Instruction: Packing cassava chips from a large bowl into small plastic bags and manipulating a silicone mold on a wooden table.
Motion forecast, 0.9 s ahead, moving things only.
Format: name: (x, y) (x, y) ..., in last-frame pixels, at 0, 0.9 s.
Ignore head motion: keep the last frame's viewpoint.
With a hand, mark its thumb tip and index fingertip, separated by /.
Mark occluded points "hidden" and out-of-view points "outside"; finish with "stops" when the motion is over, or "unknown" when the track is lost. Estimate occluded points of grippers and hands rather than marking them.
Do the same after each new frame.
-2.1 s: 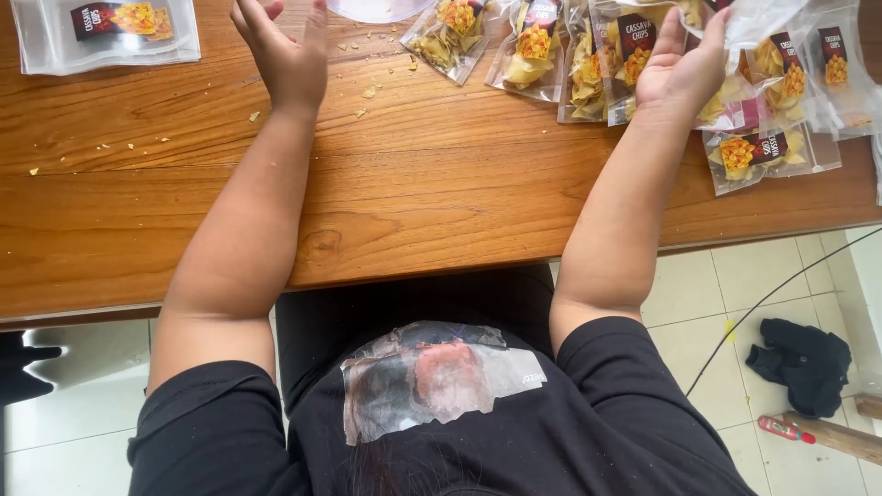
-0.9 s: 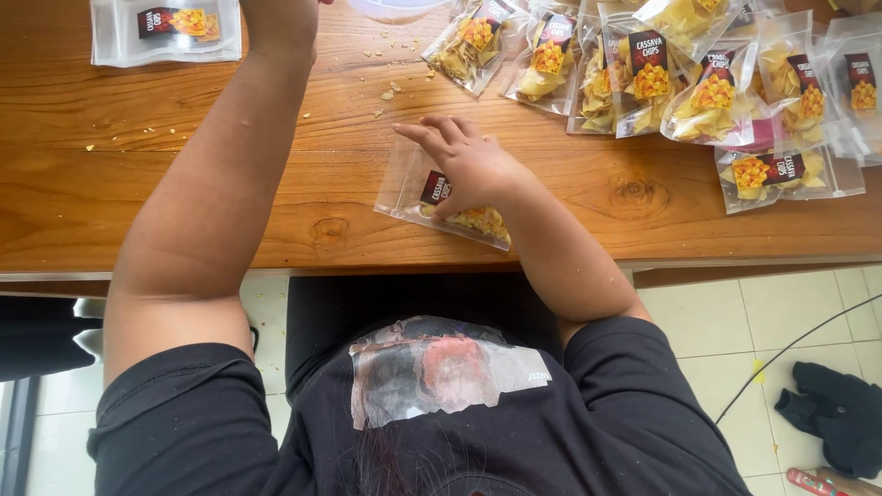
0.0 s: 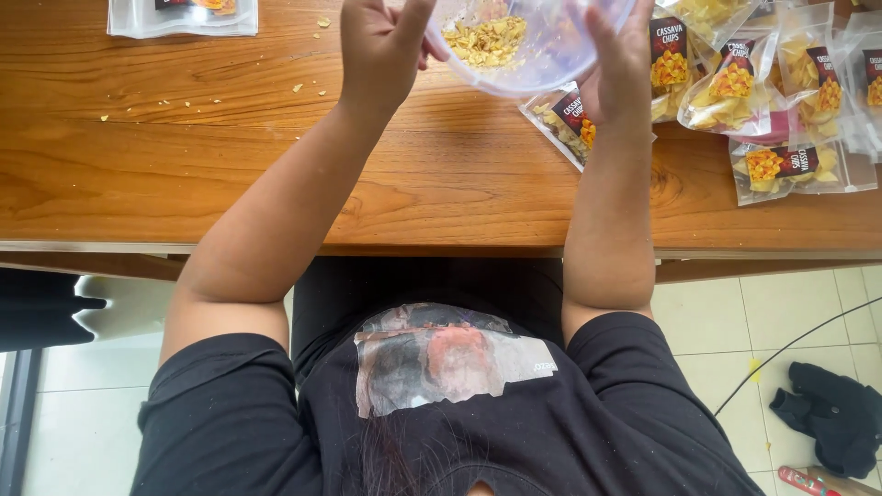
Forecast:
translucent plastic tub with chip crumbs: (517, 34) (626, 28)
left hand: outside (522, 79)/(497, 26)
right hand: (586, 14)/outside (714, 15)/outside

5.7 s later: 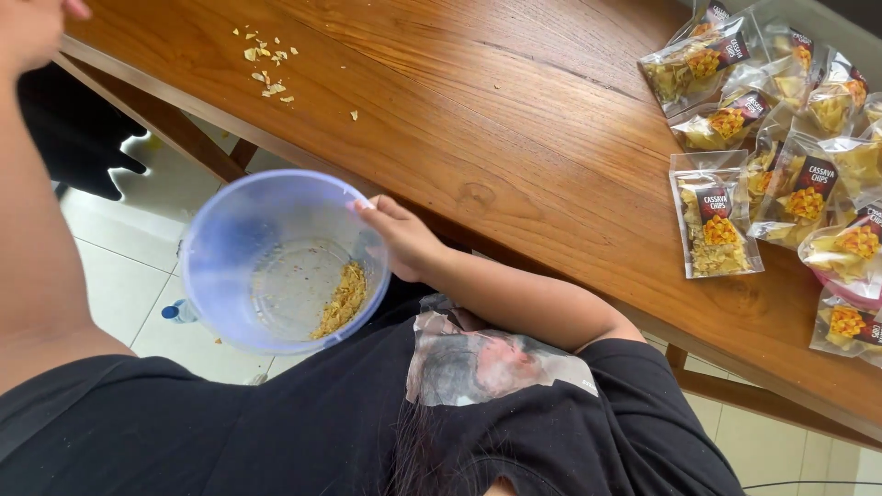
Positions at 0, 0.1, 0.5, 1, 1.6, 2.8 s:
translucent plastic tub with chip crumbs: (285, 262) (289, 255) (297, 241) (305, 202) (310, 209) (296, 207)
right hand: (355, 206)/(367, 218) (352, 218)/(366, 216) (346, 228)/(363, 234) (356, 210)/(367, 218) (355, 211)/(365, 215) (351, 222)/(360, 216)

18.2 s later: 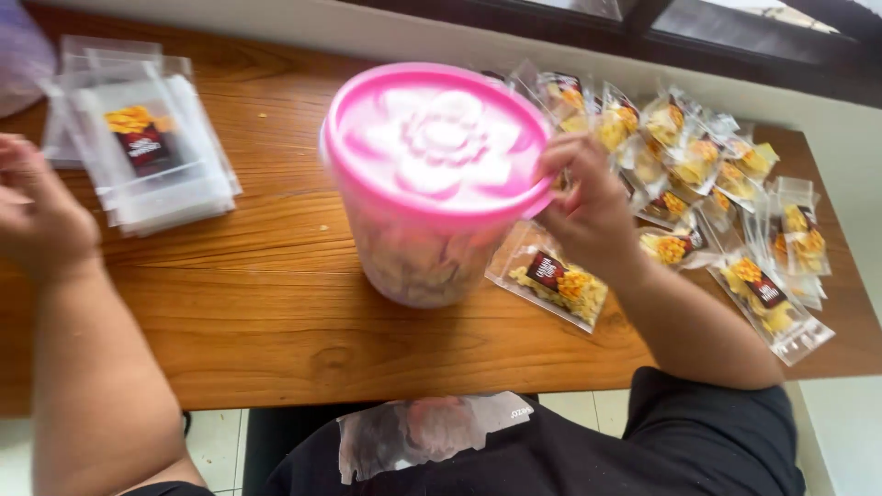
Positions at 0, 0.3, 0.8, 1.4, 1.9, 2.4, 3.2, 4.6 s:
plastic container with pink flower lid: (434, 179) (371, 197) (381, 181) (375, 163) (362, 168) (380, 158) (388, 162) (389, 159)
right hand: (527, 190)/(540, 177) (456, 263)/(466, 229) (429, 216)/(416, 163) (384, 188)/(388, 134) (379, 171)/(384, 118) (393, 184)/(401, 156) (390, 163)/(398, 152) (390, 157)/(383, 134)

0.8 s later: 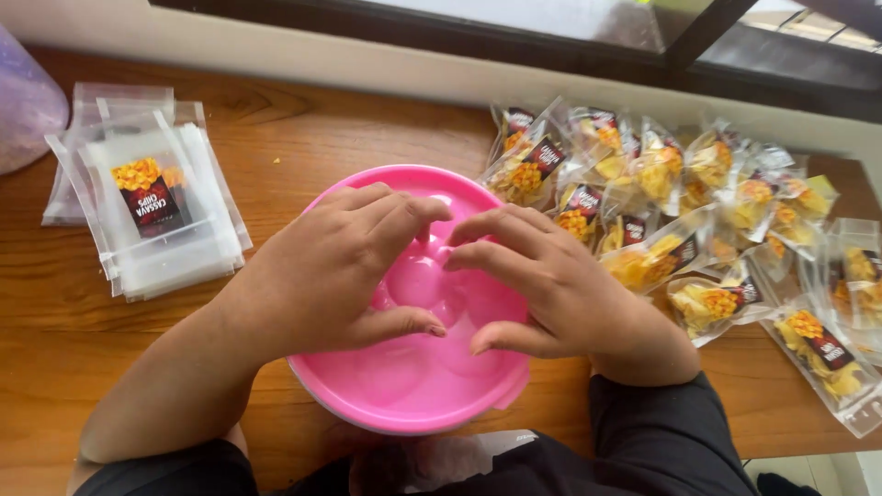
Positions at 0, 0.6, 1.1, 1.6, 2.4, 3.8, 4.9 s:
plastic container with pink flower lid: (411, 296) (403, 270) (387, 272) (408, 257) (416, 254) stops
left hand: (445, 335)/(440, 231) (456, 323)/(438, 208) (452, 312)/(416, 211) (436, 266)/(425, 226) (446, 301)/(417, 220) (435, 288)/(410, 208) (435, 285)/(413, 207)
right hand: (471, 354)/(452, 272) (414, 304)/(418, 230) (408, 278)/(413, 212) (422, 289)/(431, 249) (419, 262)/(427, 242) (419, 252)/(410, 218) (422, 250)/(411, 220)

